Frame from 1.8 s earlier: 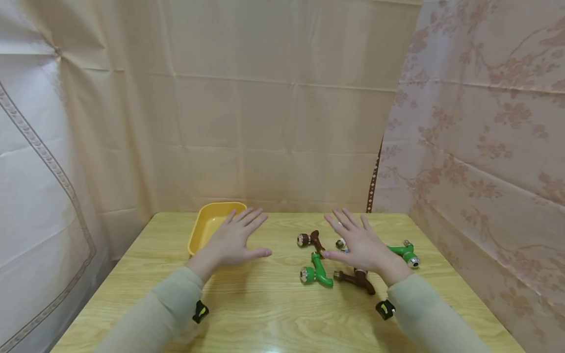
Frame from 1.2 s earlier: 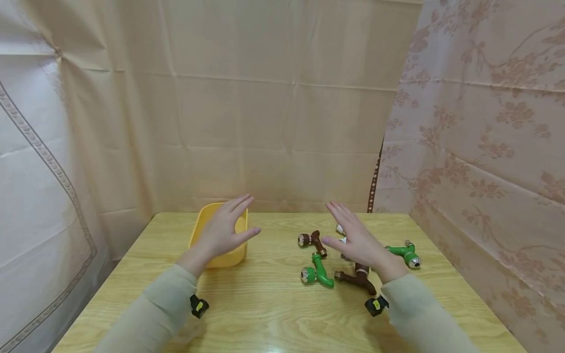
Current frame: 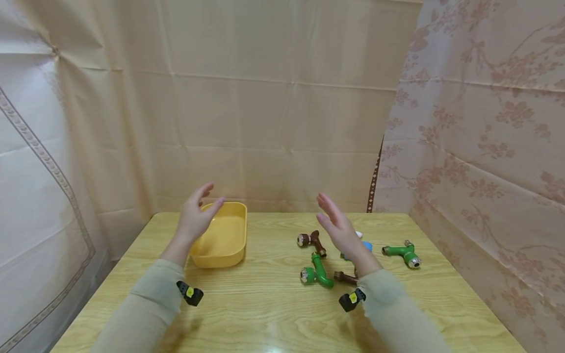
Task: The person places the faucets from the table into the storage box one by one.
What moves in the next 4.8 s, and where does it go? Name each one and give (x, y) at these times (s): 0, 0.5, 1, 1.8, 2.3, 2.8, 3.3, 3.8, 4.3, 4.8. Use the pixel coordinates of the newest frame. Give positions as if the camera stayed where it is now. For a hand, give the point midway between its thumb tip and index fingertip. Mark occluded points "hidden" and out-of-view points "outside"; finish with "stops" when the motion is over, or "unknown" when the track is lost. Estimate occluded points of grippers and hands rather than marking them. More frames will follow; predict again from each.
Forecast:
left hand: (219, 191) (209, 190) (199, 195) (192, 202) (192, 209) (196, 216) (195, 223) (196, 224) (200, 226) (204, 230)
right hand: (319, 203) (318, 200) (314, 200) (298, 205) (289, 210) (281, 216) (276, 219) unknown

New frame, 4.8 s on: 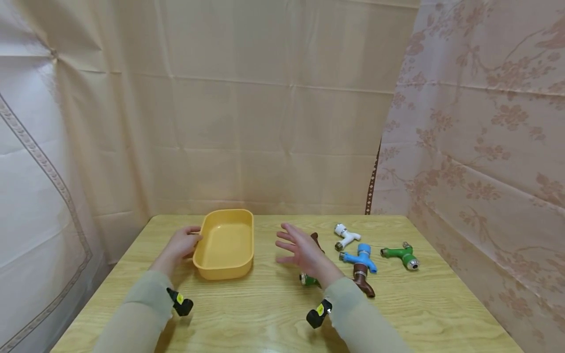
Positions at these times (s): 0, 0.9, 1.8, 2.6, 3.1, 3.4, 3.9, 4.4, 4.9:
yellow plastic storage box: (225, 244) (237, 253) (250, 263) (260, 270) stops
left hand: (202, 233) (213, 240) (225, 250) (235, 255) stops
right hand: (284, 225) (298, 229) (314, 234) (325, 238) (333, 235) (329, 235) (317, 244) (311, 255) (305, 263)

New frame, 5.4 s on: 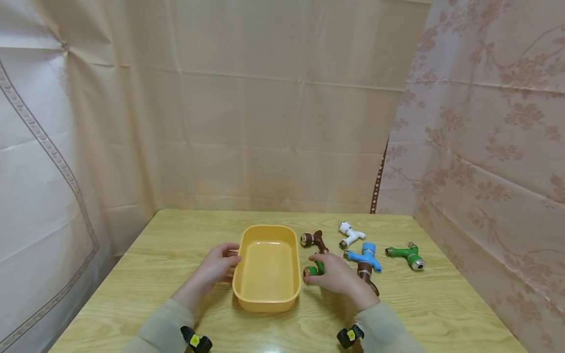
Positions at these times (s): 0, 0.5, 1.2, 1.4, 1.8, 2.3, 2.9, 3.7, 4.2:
green faucet: (318, 270) (317, 270) (316, 270) (317, 270) (317, 266) (326, 255) (329, 251) (314, 243) (298, 235)
right hand: (306, 267) (308, 273) (307, 276) (307, 276) (308, 270) (316, 256) (320, 252) (304, 245) (290, 238)

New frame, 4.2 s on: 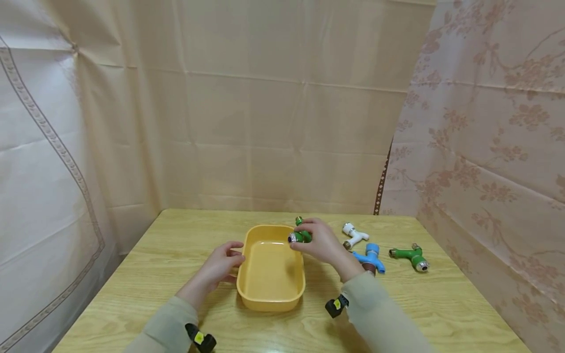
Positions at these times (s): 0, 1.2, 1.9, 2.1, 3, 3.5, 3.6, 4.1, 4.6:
green faucet: (302, 234) (280, 238) (275, 258) stops
right hand: (293, 238) (272, 242) (273, 241) (274, 240) (292, 233) (306, 232) (309, 233) (325, 236) (338, 242)

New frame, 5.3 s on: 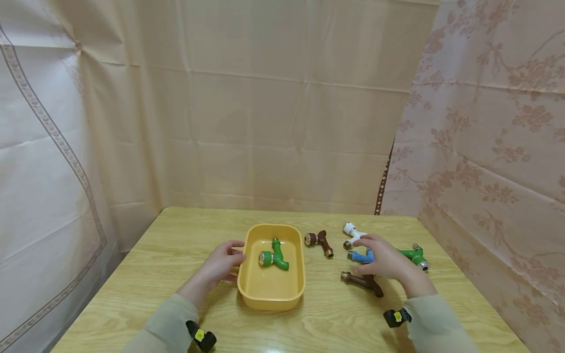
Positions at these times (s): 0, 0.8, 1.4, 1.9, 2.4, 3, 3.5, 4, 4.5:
brown faucet: (365, 281) (365, 281) (368, 280) (370, 280) (369, 279) (370, 278) (371, 278) (364, 273) (354, 266)
right hand: (353, 256) (358, 273) (358, 278) (359, 281) (359, 281) (360, 280) (359, 279) (355, 276) (347, 269)

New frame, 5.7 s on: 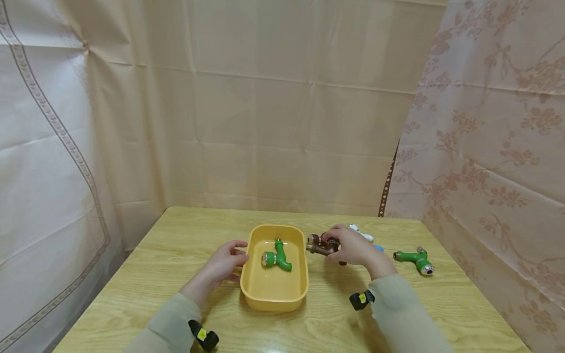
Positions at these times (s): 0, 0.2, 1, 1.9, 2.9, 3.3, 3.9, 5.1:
brown faucet: (329, 250) (326, 247) (304, 234) (284, 234) (280, 242) (282, 249) stops
right hand: (325, 248) (321, 245) (300, 233) (281, 234) (277, 241) (276, 235) (278, 233) (297, 225)

